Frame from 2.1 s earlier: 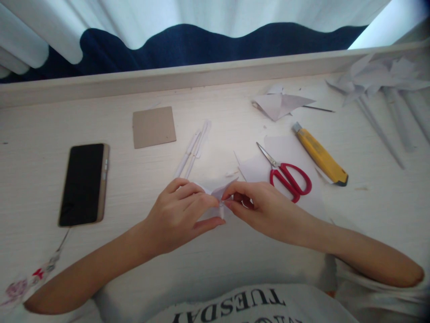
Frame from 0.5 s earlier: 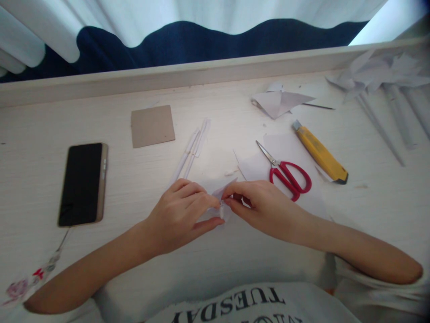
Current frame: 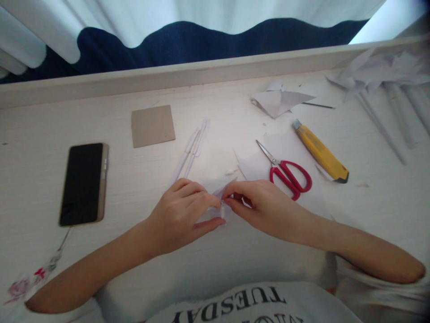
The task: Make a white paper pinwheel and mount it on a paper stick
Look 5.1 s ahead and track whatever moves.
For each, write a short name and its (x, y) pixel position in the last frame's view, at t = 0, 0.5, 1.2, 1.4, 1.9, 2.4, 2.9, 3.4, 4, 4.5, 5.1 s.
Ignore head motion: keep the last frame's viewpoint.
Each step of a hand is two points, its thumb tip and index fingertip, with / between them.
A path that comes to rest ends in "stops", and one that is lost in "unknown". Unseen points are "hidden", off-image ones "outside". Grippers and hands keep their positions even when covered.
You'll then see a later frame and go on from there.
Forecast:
left hand: (222, 220)/(219, 209) (223, 221)/(217, 205) (223, 222)/(217, 206) (223, 224)/(218, 206) (223, 223)/(220, 210) (219, 218)/(219, 213) (214, 214)/(222, 210) (216, 213)/(225, 208) (212, 214)/(221, 212) (209, 215)/(218, 212) (208, 215)/(216, 213)
right hand: (230, 200)/(227, 206) (231, 204)/(225, 208) (231, 207)/(224, 210) (232, 208)/(224, 212) (232, 207)/(224, 213) (228, 208)/(222, 210) (232, 199)/(228, 201) (233, 202)/(226, 199) (230, 208)/(228, 203) (232, 209)/(225, 205) (227, 204)/(224, 185)

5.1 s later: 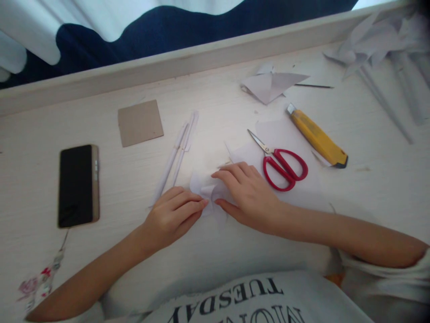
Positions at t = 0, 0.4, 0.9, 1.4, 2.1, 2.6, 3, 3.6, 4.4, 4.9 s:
white paper pinwheel: (208, 193) (210, 193) (206, 198) (206, 197) (206, 196) (203, 191) (204, 184) (224, 207) (268, 219) (259, 207)
left hand: (200, 210)/(207, 208) (199, 211)/(208, 208) (201, 216)/(206, 213) (200, 215)/(206, 213) (198, 213)/(205, 210) (194, 215)/(205, 209) (200, 208)/(212, 205) (222, 220)/(235, 232) unknown
right hand: (219, 198)/(214, 178) (218, 197)/(214, 187) (220, 198)/(215, 197) (218, 199)/(212, 194) (214, 204)/(207, 196) (213, 204)/(201, 192) (215, 204)/(200, 188) (239, 243)/(231, 204) (272, 240)/(278, 216) (272, 222)/(273, 201)

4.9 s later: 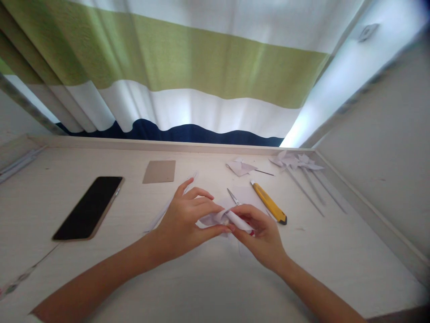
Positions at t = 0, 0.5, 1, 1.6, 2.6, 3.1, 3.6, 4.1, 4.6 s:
white paper pinwheel: (223, 216) (230, 218) (233, 216) (227, 211) (200, 205) (199, 209) (197, 207) (196, 200) (158, 167)
left hand: (228, 230)/(223, 215) (227, 224)/(232, 219) (230, 222)/(235, 216) (227, 218)/(224, 215) (200, 213)/(200, 209) (200, 221)/(198, 209) (200, 216)/(197, 206) (196, 209)/(195, 202) (162, 171)/(160, 162)
right hand: (229, 228)/(229, 215) (232, 228)/(233, 217) (231, 224)/(238, 215) (233, 223)/(234, 212) (205, 215)/(205, 207) (205, 215)/(204, 208) (205, 214)/(203, 205) (202, 215)/(203, 198) (215, 169)/(213, 172)

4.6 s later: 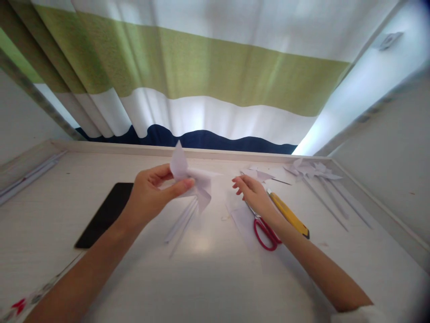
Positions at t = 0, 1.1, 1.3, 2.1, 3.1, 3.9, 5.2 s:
white paper pinwheel: (189, 179) (163, 168) (178, 188) (209, 236) (209, 230) (212, 223) (232, 178)
thin white paper stick: (187, 223) (187, 219) (196, 174) (215, 203) hidden hidden (282, 202)
left hand: (194, 183)/(191, 173) (168, 169)/(165, 162) (180, 198)/(175, 184) (209, 253)/(213, 224) (209, 249)/(212, 219) (208, 240)/(211, 213) (236, 184)/(229, 179)
right hand: (236, 179)/(233, 181) (210, 173)/(210, 170) (214, 159)/(215, 157) (224, 201)/(221, 176) (218, 213)/(224, 199) (222, 211)/(225, 193) (245, 187)/(249, 174)

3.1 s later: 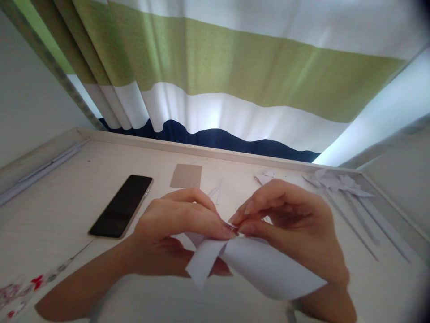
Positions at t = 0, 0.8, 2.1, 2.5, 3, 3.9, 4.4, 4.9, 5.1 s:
white paper pinwheel: (230, 249) (232, 240) (252, 186) (295, 181) (312, 180) (312, 180) (311, 182) stops
thin white paper stick: hidden hidden (325, 231) (344, 217) (351, 217) (341, 206) (334, 203) (328, 200) (328, 200)
left hand: (225, 269)/(234, 237) (225, 257)/(233, 228) (256, 193)/(247, 185) (302, 184)/(291, 181) (315, 182)/(309, 179) (305, 173)/(301, 168) unknown
right hand: (240, 230)/(250, 215) (244, 227)/(250, 207) (267, 198)/(272, 184) (306, 209)/(303, 198) (334, 219)/(329, 213) (331, 210)/(331, 205) unknown

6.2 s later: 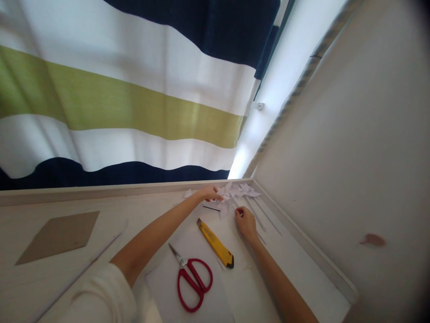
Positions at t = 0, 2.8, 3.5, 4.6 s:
white paper pinwheel: (222, 201) (224, 256) (217, 237) (221, 245)
thin white paper stick: (236, 206) (225, 230) stops
left hand: (222, 196)/(220, 195) (225, 292)/(230, 252) (221, 261)/(223, 238) (212, 266)/(220, 244)
right hand: (234, 211)/(237, 207) (236, 290)/(235, 292) (254, 277)/(246, 268) (243, 255)/(255, 237)

